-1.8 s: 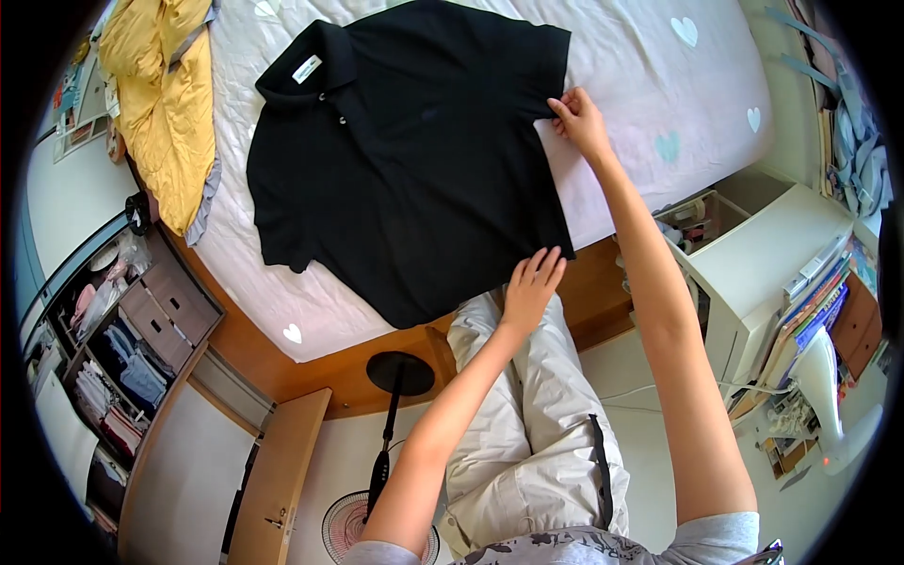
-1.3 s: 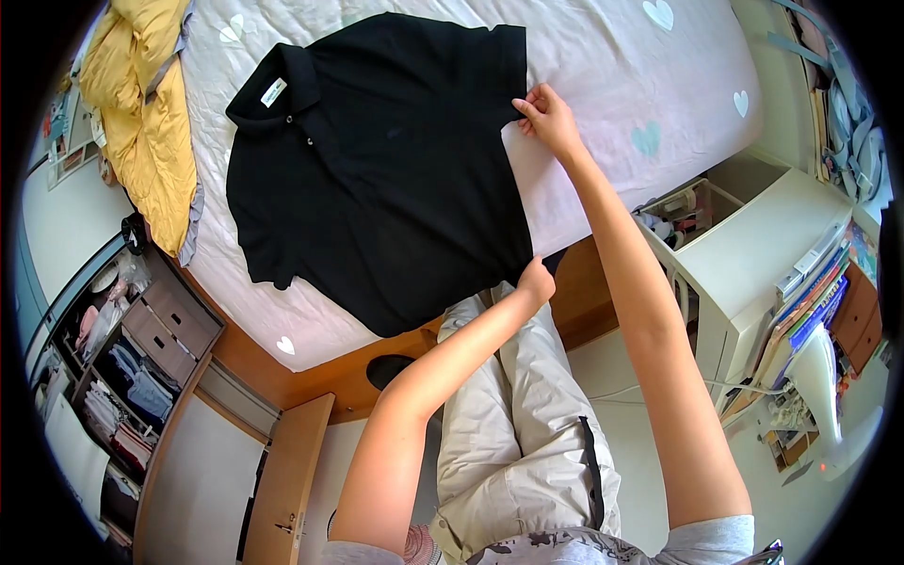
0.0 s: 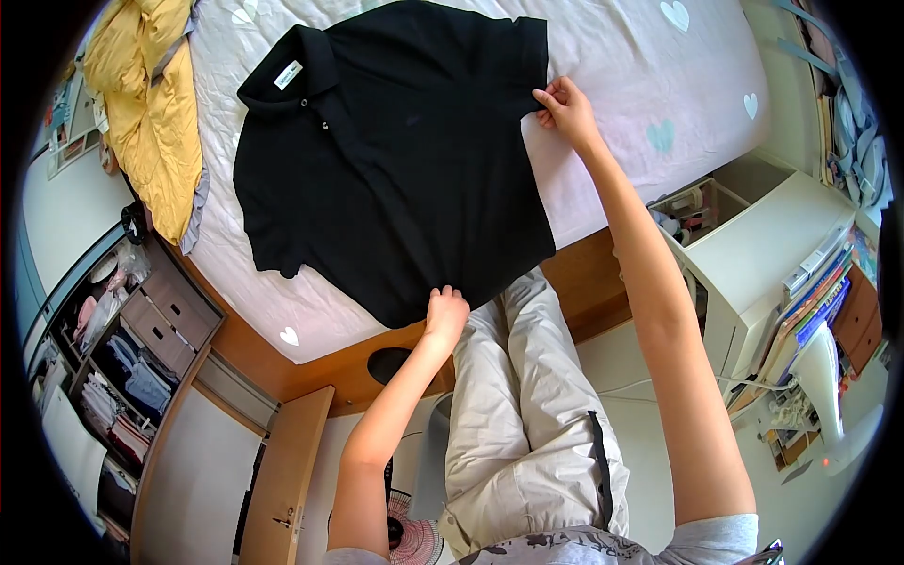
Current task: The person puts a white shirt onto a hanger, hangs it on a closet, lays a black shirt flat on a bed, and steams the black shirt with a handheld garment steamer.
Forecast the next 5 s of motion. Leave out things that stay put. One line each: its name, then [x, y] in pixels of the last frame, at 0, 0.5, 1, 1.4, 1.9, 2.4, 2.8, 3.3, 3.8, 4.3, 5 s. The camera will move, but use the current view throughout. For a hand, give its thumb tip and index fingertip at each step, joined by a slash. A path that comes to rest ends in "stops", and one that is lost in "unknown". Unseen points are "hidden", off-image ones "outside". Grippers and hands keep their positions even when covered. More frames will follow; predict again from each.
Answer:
white handheld garment steamer: [826, 391] [826, 391] [826, 391] [826, 391] [826, 391] [826, 391] [826, 391] [830, 372] [830, 396] stops
left hand: [452, 310]/[453, 305] [513, 230]/[496, 190] [523, 172]/[509, 132] [554, 275]/[558, 239] [477, 320]/[461, 302] [401, 367]/[397, 361] [389, 378]/[391, 371] [341, 365]/[344, 352] [370, 367]/[378, 373] outside unknown
right hand: [534, 90]/[545, 97] [534, 90]/[545, 96] [535, 91]/[547, 97] [534, 91]/[546, 97] [542, 191]/[548, 184] [592, 308]/[606, 289] [777, 418]/[782, 420] [825, 372]/[822, 372] [829, 403]/[835, 387] [830, 405]/[836, 384] [824, 401]/[831, 384]

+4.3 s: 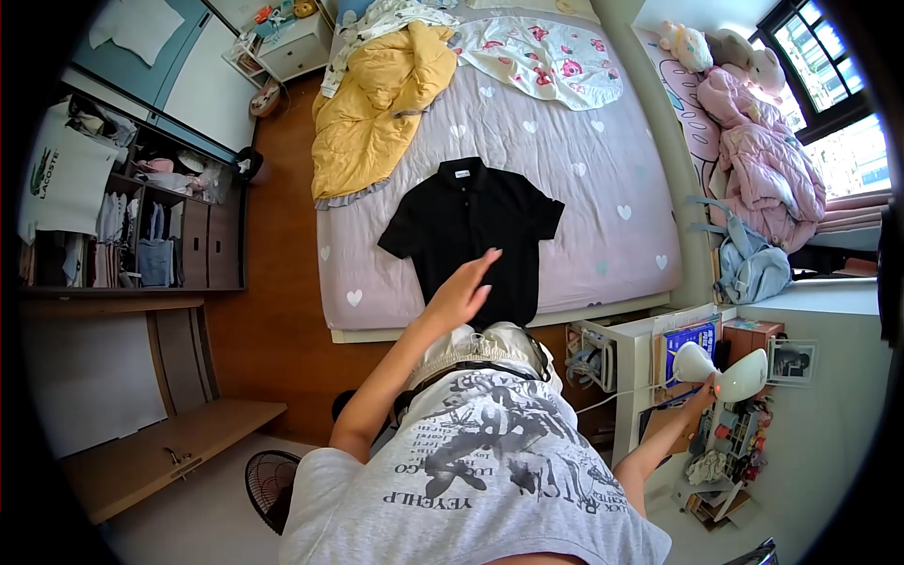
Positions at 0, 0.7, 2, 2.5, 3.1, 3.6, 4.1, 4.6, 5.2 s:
white handheld garment steamer: [718, 373] [716, 374] [647, 312] [506, 261] [510, 266] [485, 257] [457, 276] [479, 311] [449, 265]
left hand: [487, 289]/[493, 250] [501, 536]/outside [395, 371]/[393, 354] [389, 466]/[389, 464] [420, 470]/[423, 472] [419, 459]/[422, 460] [415, 446]/[417, 447] [420, 468]/[422, 471] [411, 270]/[408, 263]
right hand: [714, 373]/[718, 370] [709, 375]/[715, 373] [627, 322]/[638, 311] [501, 282]/[507, 269] [502, 287]/[517, 274] [484, 275]/[489, 265] [454, 279]/[460, 266] [474, 314]/[479, 297] [446, 270]/[451, 256]

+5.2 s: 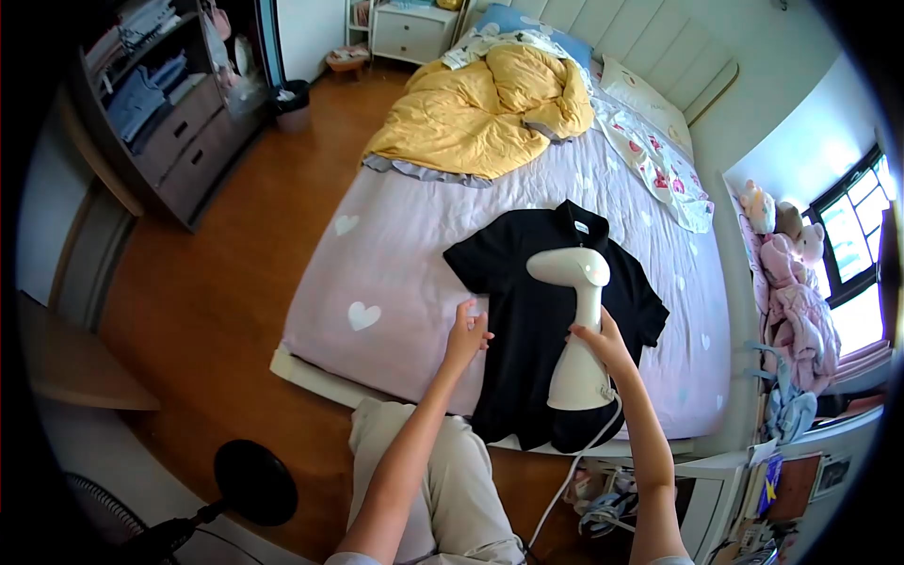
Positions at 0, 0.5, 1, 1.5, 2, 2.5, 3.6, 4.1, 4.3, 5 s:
white handheld garment steamer: [585, 322] [539, 276] [513, 258] [537, 281] [504, 258] [595, 261] [541, 242] [535, 235] [538, 237] [520, 232]
left hand: [483, 314]/[475, 303] [487, 292]/[484, 300] [489, 305]/[483, 310] [482, 301]/[479, 307] [480, 306]/[477, 311] [453, 256]/[449, 265] [438, 251]/[444, 258] stops
right hand: [574, 329]/[578, 312] [527, 282]/[531, 270] [502, 263]/[505, 253] [531, 295]/[530, 277] [496, 269]/[498, 255] [583, 268]/[592, 258] [532, 241]/[537, 234] [523, 234]/[530, 230] [529, 233]/[534, 227] [511, 232]/[513, 225]

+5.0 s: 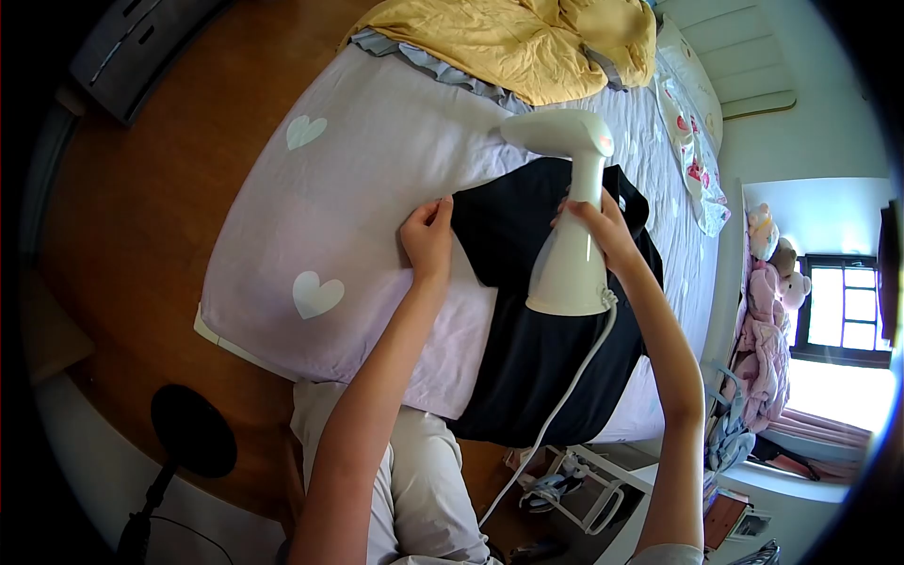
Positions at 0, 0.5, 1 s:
white handheld garment steamer: [579, 209] [571, 250] [597, 269]
left hand: [449, 195]/[452, 206] [449, 197]/[451, 211] [514, 284]/[493, 284]
right hand: [569, 208]/[568, 193] [560, 253]/[556, 236] [586, 276]/[584, 252]

